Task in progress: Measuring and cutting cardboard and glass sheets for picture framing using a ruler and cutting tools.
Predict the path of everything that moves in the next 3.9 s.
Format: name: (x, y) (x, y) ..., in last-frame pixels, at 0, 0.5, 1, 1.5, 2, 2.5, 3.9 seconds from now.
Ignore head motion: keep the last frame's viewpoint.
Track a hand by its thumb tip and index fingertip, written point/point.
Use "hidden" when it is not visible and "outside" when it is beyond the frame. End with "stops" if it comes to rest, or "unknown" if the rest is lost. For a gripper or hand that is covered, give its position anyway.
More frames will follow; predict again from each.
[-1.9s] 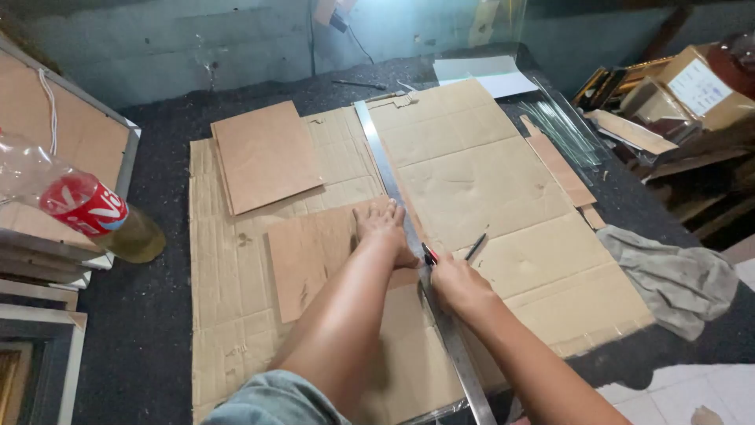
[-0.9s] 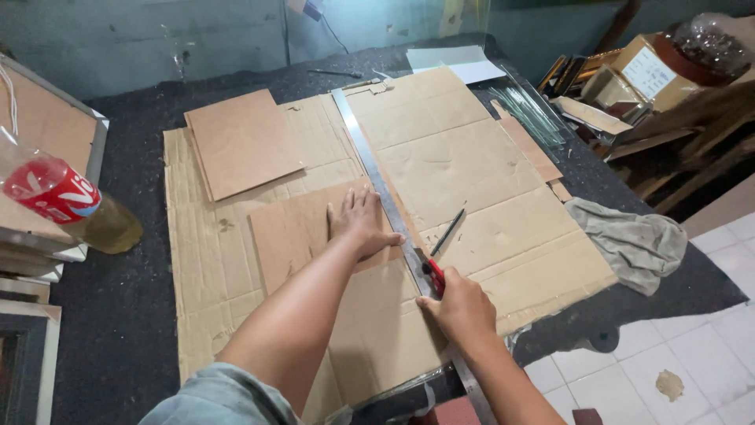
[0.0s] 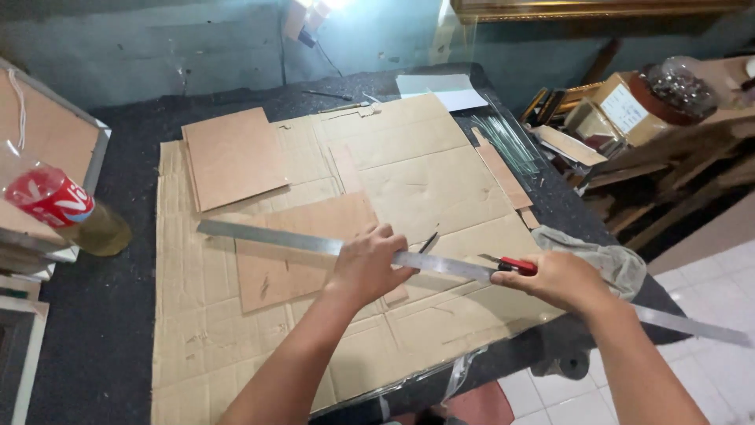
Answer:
long steel ruler: (460, 269) (439, 314) (439, 322) (439, 322) (439, 322) (439, 322) (445, 318)
red utility knife: (514, 264) (470, 283) (477, 276) (484, 269) stops
plywood panel with dark marks: (304, 254) (304, 254) (304, 254) (313, 249) (359, 228) (376, 218) (325, 229)
thin plywood sliver: hidden hidden hidden (384, 224) (425, 207) hidden (496, 170)
left hand: (416, 270)/(401, 256) (386, 349)/(369, 331) (326, 303)/(298, 293) (254, 279)/(244, 276) (299, 265)/(296, 254) (335, 238)/(330, 228) (341, 269)/(362, 288)
right hand: (494, 276)/(524, 291) (460, 302)/(487, 297) (425, 252)/(420, 250) (398, 243)/(393, 246) (429, 233)/(416, 230) (493, 208)/(492, 215) (434, 331)/(429, 313)

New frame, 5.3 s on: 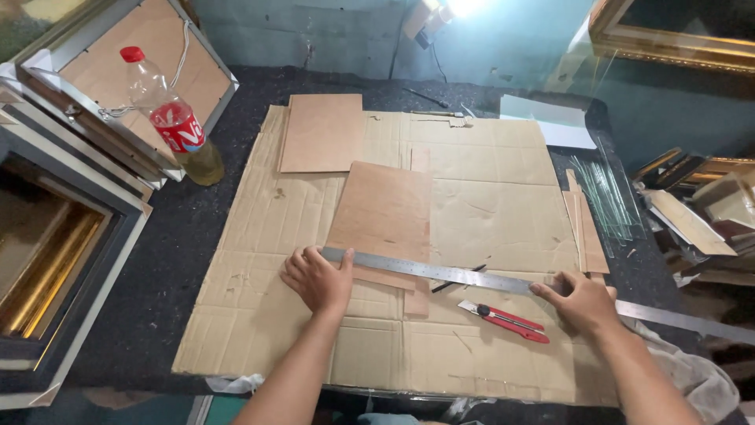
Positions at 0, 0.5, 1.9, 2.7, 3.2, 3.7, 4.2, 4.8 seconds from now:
long steel ruler: (537, 288) (532, 287) (520, 287) (520, 287) (515, 285) (513, 285) (517, 285) (531, 289)
black pencil: (460, 277) (460, 277) (448, 244) (453, 240) (443, 243) (444, 243) (464, 233) (478, 279)
right hand: (532, 284)/(554, 298) (510, 266)/(518, 266) (434, 244)/(422, 239) (438, 237)/(431, 228) (425, 242)/(422, 246) (429, 244)/(427, 251) (449, 230)/(440, 232) (462, 284)/(459, 270)

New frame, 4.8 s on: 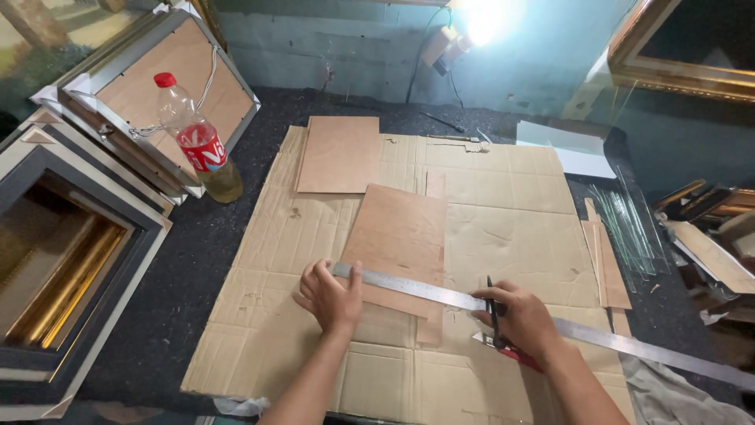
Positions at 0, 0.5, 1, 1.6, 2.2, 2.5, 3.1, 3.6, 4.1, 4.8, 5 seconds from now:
long steel ruler: (549, 323) (496, 365) (456, 363) (456, 363) (456, 363) (456, 363) (456, 363) (456, 363) (549, 358) outside outside
black pencil: (493, 311) (413, 362) (435, 302) (442, 276) (398, 165) (381, 163) (420, 255) (596, 263) (572, 371) (569, 414) outside
plywood panel with dark marks: (396, 246) (396, 246) (396, 246) (399, 244) (346, 152) (338, 151) (339, 206) (417, 230) (450, 272) (449, 354) (415, 395)
stack of plywood panels: (339, 153) (339, 153) (339, 153) (339, 153) (339, 153) (341, 166) (341, 222) (409, 240) (430, 278) (428, 336) (403, 371)
long plywood strip: (438, 257) (438, 257) (438, 257) (438, 257) (438, 257) (438, 257) (423, 218) (596, 215) (609, 270) stops
left hand: (357, 268)/(329, 265) (390, 313)/(372, 292) (329, 284)/(298, 255) (354, 260)/(350, 262) (304, 177)/(299, 168) (311, 170)/(298, 161) (305, 229)/(307, 215) (373, 257)/(377, 233) (417, 308)/(414, 281) (417, 416)/(407, 378) outside
right hand: (476, 314)/(473, 299) (394, 366)/(392, 347) (422, 303)/(418, 280) (439, 261)/(453, 252) (378, 156)/(391, 151) (370, 162)/(387, 154) (402, 258)/(421, 244) (588, 262)/(607, 244) (547, 388)/(556, 360) (552, 414)/(544, 400) outside

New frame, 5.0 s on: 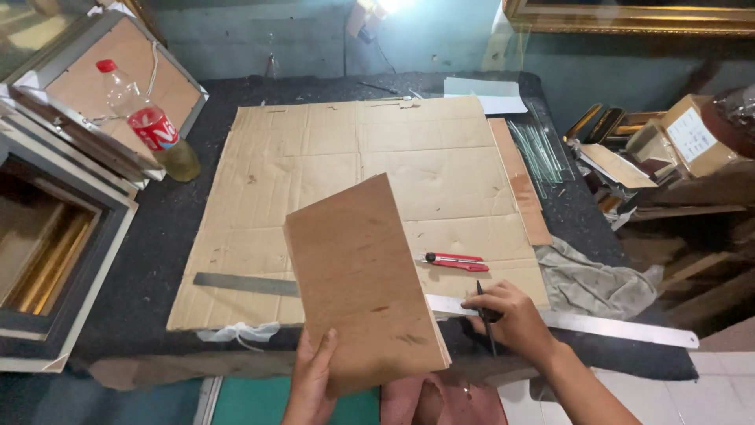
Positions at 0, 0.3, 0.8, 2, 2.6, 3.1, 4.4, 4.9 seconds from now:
long steel ruler: (446, 305) (410, 405) outside outside outside outside outside (520, 364)
black pencil: (486, 316) (459, 355) (451, 305) (466, 116) hidden hidden (477, 310) (606, 254)
plywood panel with dark marks: (363, 283) (357, 322) (342, 332) (300, 324) (319, 295) (321, 334) (339, 363) (386, 275)
stack of plywood panels: (363, 287) (360, 320) (346, 329) (307, 316) (321, 292) (322, 330) (342, 358) (384, 278)
large cardboard sheet: (360, 201) (360, 201) (363, 197) (334, 139) (337, 111) (342, 168) (363, 183) (363, 183)
left hand: (333, 330)/(328, 308) (333, 370)/(328, 343) (322, 375)/(318, 350) (285, 361)/(283, 340) (317, 328)/(308, 322) (314, 359)/(312, 357) (356, 389)/(334, 380) (419, 264)/(353, 283)
right hand: (467, 316)/(464, 306) (441, 354)/(437, 346) (441, 336)/(432, 285) (459, 124)/(439, 122) (449, 58)/(417, 62) (429, 244)/(409, 237) (469, 348)/(461, 327) (553, 294)/(559, 292)

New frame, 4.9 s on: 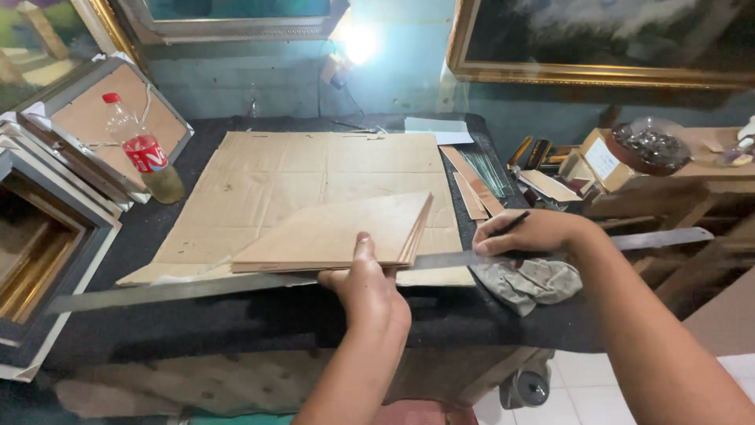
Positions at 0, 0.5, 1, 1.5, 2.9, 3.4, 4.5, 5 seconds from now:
long steel ruler: (425, 262) (424, 227) (421, 195) (391, 253) (355, 283) stops
black pencil: (508, 226) (467, 205) (461, 171) hidden (426, 261) stops
plywood panel with dark marks: (342, 234) (350, 230) (344, 198) (342, 180) (283, 254) (294, 259) stops
stack of plywood panels: (342, 242) (351, 236) (346, 204) (344, 187) (283, 256) (296, 261) stops
grey cloth rag: (528, 281) (528, 281) (528, 281) (528, 281) (527, 263) (569, 247) (512, 256) (525, 257)
reddish-brown sandpaper piece: hidden hidden hidden hidden hidden (535, 266) (488, 222) (406, 211)
left hand: (367, 227)/(319, 255) (361, 234)/(339, 243) (357, 193)/(328, 200) (341, 172)/(314, 177) (342, 266)/(321, 255) (498, 275)/(495, 264) (490, 231)/(483, 232) (403, 212)/(404, 221)
right hand: (474, 258)/(481, 260) (435, 220)/(466, 219) (433, 182)/(439, 191) (405, 237)/(415, 241) (516, 266)/(513, 265) (585, 232)/(576, 233) (525, 218)/(525, 217) (410, 212)/(420, 197)

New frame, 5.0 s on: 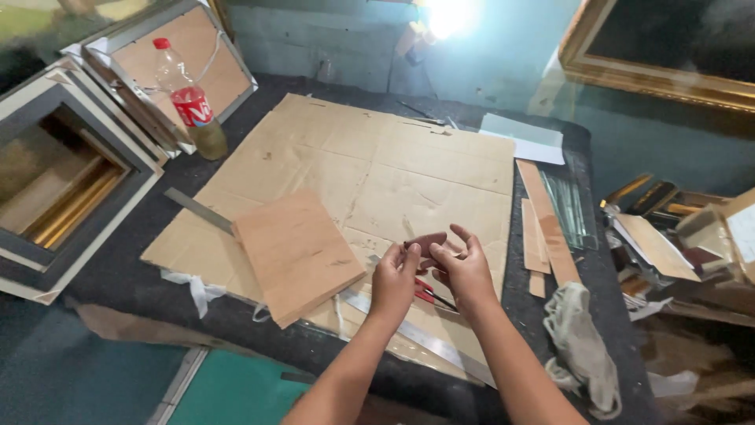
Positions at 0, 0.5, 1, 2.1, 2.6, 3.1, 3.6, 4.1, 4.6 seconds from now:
long steel ruler: (360, 303) (360, 303) (360, 303) (324, 282) (344, 300) (350, 311) (346, 304) (354, 352) (351, 316)
plywood panel with dark marks: (297, 254) (280, 247) (304, 203) stops
stack of plywood panels: (297, 257) (279, 250) (302, 205) stops
reddish-brown sandpaper piece: (425, 244) (322, 220) (338, 213) (481, 247) (336, 291) (328, 295) (347, 312) (357, 363) (351, 332)
left hand: (419, 245)/(422, 254) (247, 234)/(245, 246) (261, 178)/(257, 171) (220, 206)/(196, 180) (302, 300)/(319, 277) (308, 300)/(305, 281) (305, 288)/(295, 289) (301, 324)/(320, 303) (309, 288)/(314, 286)
right hand: (429, 246)/(453, 227) (330, 222)/(320, 222) (333, 201)/(340, 206) (478, 249)/(478, 248) (335, 308)/(342, 292) (327, 308)/(334, 304) (325, 315)/(357, 323) (331, 369)/(364, 378) (328, 338)/(359, 337)

